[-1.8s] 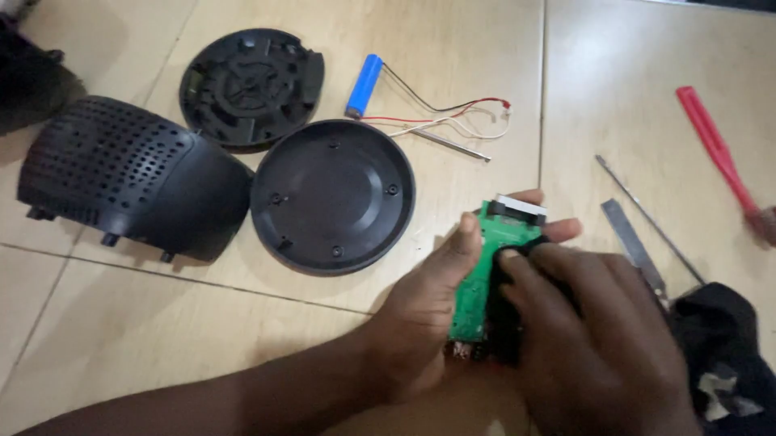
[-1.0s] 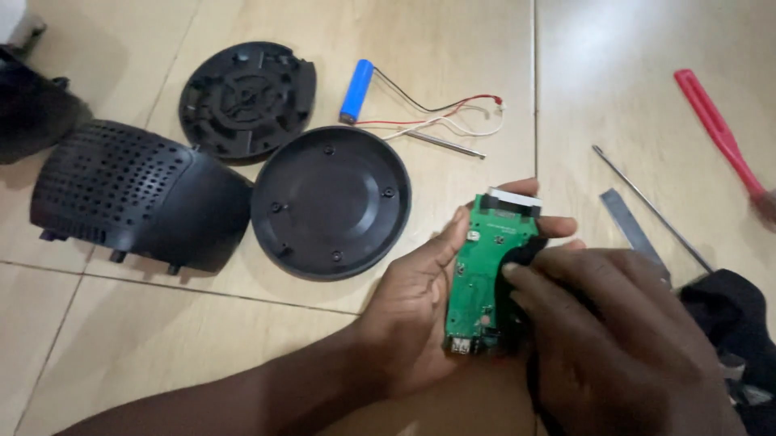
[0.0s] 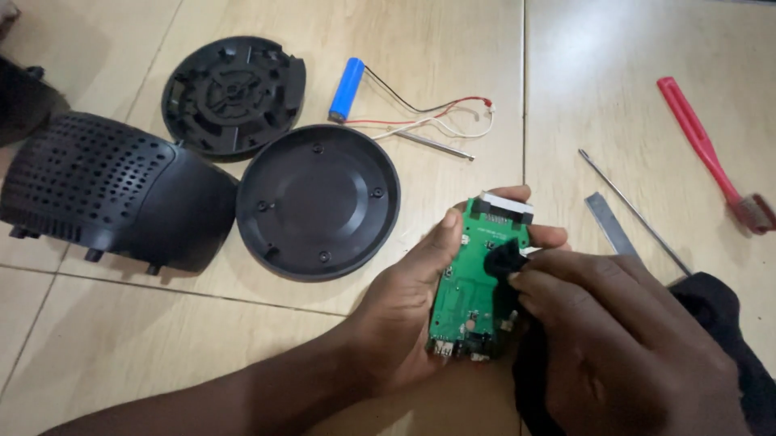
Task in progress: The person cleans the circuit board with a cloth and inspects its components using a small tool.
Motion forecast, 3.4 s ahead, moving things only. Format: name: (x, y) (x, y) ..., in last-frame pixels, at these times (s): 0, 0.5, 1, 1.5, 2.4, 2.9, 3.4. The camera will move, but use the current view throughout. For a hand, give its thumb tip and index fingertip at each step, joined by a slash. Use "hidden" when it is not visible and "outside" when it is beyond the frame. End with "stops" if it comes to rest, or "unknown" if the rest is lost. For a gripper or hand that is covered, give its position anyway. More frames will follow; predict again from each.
green circuit board: (478, 276) (475, 280) (471, 287) (477, 274) (497, 295) (510, 297) (523, 310)
black cloth: (531, 333) (525, 328) (491, 312) (567, 329) (526, 317) (599, 347) (595, 361)
left hand: (453, 212)/(522, 200) (458, 213)/(525, 197) (467, 228)/(528, 201) (446, 208)/(519, 192) (485, 237)/(509, 285) (492, 225)/(558, 254) (532, 277)/(546, 282)
right hand: (541, 288)/(518, 290) (541, 266)/(524, 242) (510, 255)/(507, 235) (605, 245)/(612, 225) (537, 286)/(528, 249) (614, 292)/(610, 238) (583, 281)/(582, 253)

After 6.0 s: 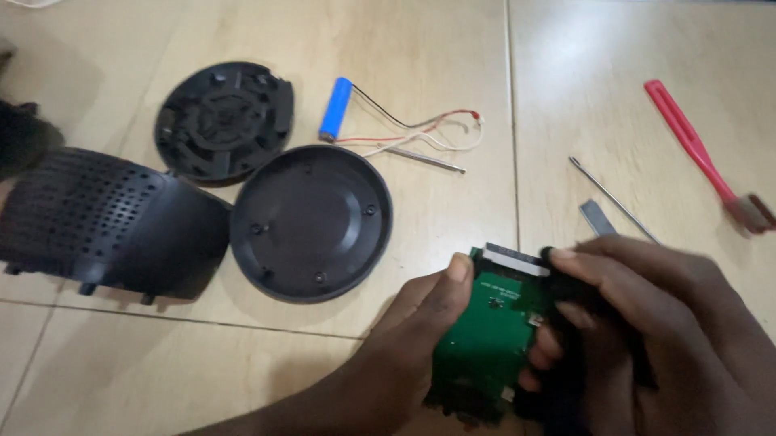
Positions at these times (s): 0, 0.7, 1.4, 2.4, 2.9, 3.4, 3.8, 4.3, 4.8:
green circuit board: (490, 332) (491, 349) (506, 293) (504, 304) (514, 332) (458, 281) (455, 260) (459, 278) (455, 282)
black cloth: hidden (595, 344) (562, 347) (565, 339) (584, 344) (528, 330) (491, 321) (474, 318) (484, 334)
left hand: (464, 249)/(523, 323) (476, 263)/(569, 346) (517, 320)/(517, 242) (519, 328)/(507, 234) (495, 298)/(551, 352) (432, 221)/(523, 238) (435, 222)/(481, 210) (441, 219)/(503, 200) (437, 225)/(491, 219)

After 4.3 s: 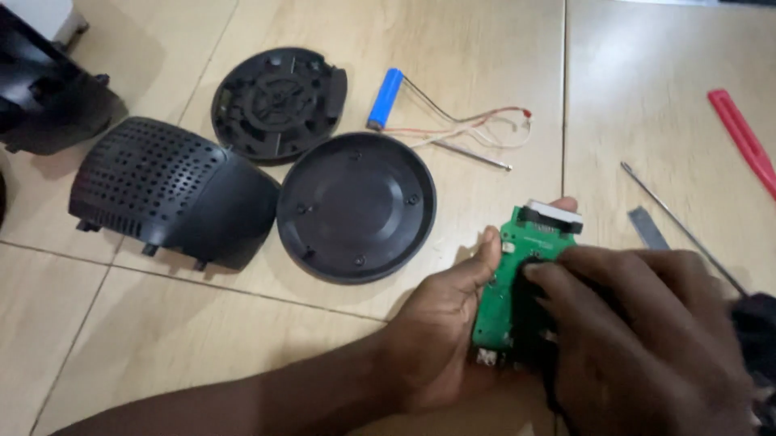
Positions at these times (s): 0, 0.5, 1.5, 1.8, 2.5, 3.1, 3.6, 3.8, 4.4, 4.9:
green circuit board: (509, 283) (502, 287) (502, 281) (497, 276) (489, 265) (498, 277) (505, 304) (511, 299) (487, 271) (489, 269)
black cloth: (533, 327) (535, 343) (522, 350) (517, 350) (568, 369) (607, 328) (551, 297) (554, 307) (593, 328) (512, 296)
left hand: (496, 221)/(562, 206) (486, 227)/(546, 225) (494, 228)/(581, 238) (501, 211)/(533, 218) (457, 196)/(562, 222) (467, 213)/(548, 209) (499, 246)/(561, 220) (487, 230)/(560, 214) (450, 211)/(531, 200) (466, 228)/(541, 212)
right hand: (545, 309)/(517, 290) (532, 348)/(501, 315) (536, 357)/(508, 298) (521, 325)/(495, 302) (567, 319)/(532, 284) (615, 279)/(654, 230) (559, 266)/(542, 236) (563, 276)/(551, 251) (609, 266)/(605, 245) (528, 315)/(512, 273)

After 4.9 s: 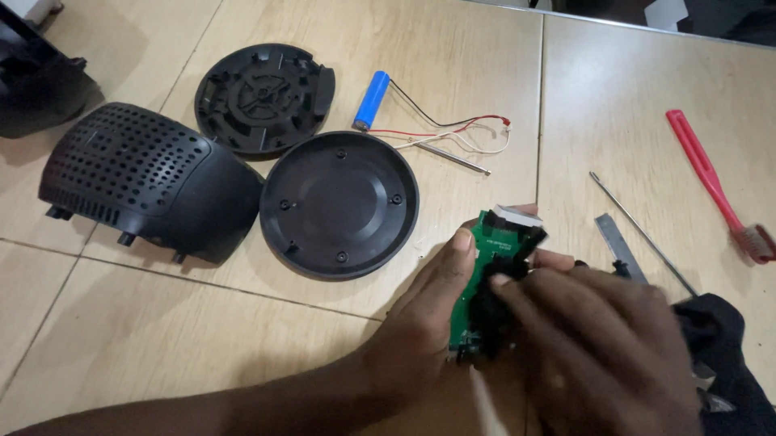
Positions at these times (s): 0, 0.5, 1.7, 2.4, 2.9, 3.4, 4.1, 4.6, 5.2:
green circuit board: (483, 281) (478, 276) (491, 267) (485, 268) (489, 271) (483, 252) stops
black cloth: (504, 309) (575, 326) (546, 287) (540, 334) (552, 347) (605, 345) (593, 358) (607, 359) (606, 301)
left hand: (461, 240)/(533, 227) (448, 209)/(554, 238) (466, 223)/(561, 256) (454, 210)/(550, 237) (453, 215)/(540, 235) (441, 198)/(521, 219) (455, 215)/(522, 214) (442, 206)/(524, 220) (457, 221)/(535, 227)
right hand: (520, 328)/(505, 286) (614, 293)/(584, 266) (504, 364)/(467, 311) (569, 305)/(547, 288) (572, 306)/(541, 285) (651, 298)/(634, 258) (634, 317)/(626, 294) (572, 303)/(579, 289) (522, 345)/(506, 318)

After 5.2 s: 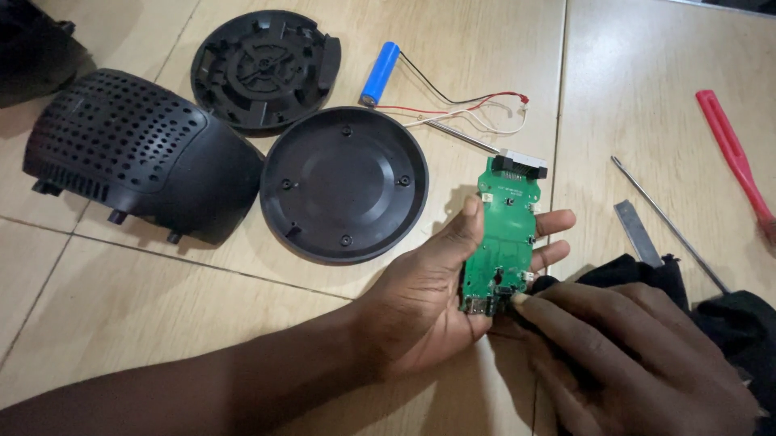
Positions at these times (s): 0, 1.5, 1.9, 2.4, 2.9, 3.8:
green circuit board: (502, 235) (501, 240) (500, 245) (503, 248) (507, 247) (509, 251)
black cloth: (630, 285) (643, 352) (618, 354) (612, 357) (600, 368) (662, 345)
left hand: (473, 196)/(554, 205) (462, 181)/(557, 203) (467, 183)/(559, 212) (467, 187)/(564, 214) (469, 191)/(561, 213) (477, 195)/(547, 200)
right hand: (536, 329)/(520, 301) (601, 311)/(598, 301) (564, 303)/(566, 293) (547, 309)/(553, 297) (548, 314)/(553, 303) (612, 305)/(616, 300)

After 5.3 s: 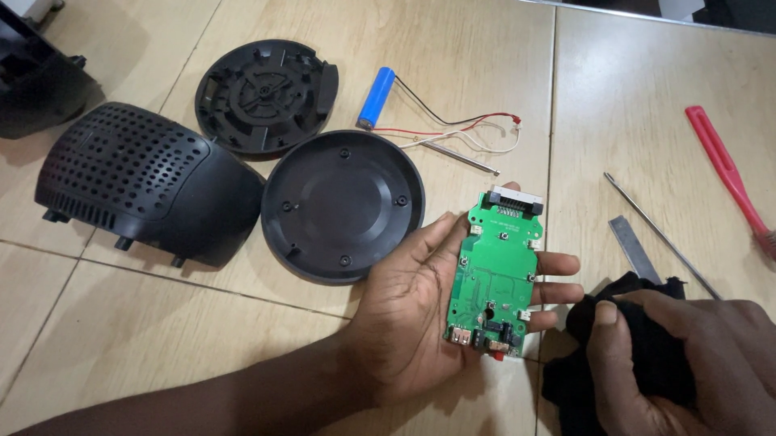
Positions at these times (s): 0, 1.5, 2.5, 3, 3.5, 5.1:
green circuit board: (496, 271) (510, 272) (535, 266) (523, 285) (526, 287) (482, 256)
black cloth: (649, 357) (569, 357) (644, 309) (585, 346) (591, 323) (608, 399)
left hand: (451, 208)/(547, 232) (477, 223)/(548, 233) (511, 241)/(540, 216) (511, 243)/(533, 220) (509, 242)/(524, 233) (456, 213)/(522, 211)
right hand: (612, 295)/(621, 295) (579, 303)/(587, 296) (502, 340)/(493, 328) (525, 302)/(527, 286) (540, 259)/(553, 257) (580, 326)/(582, 330)

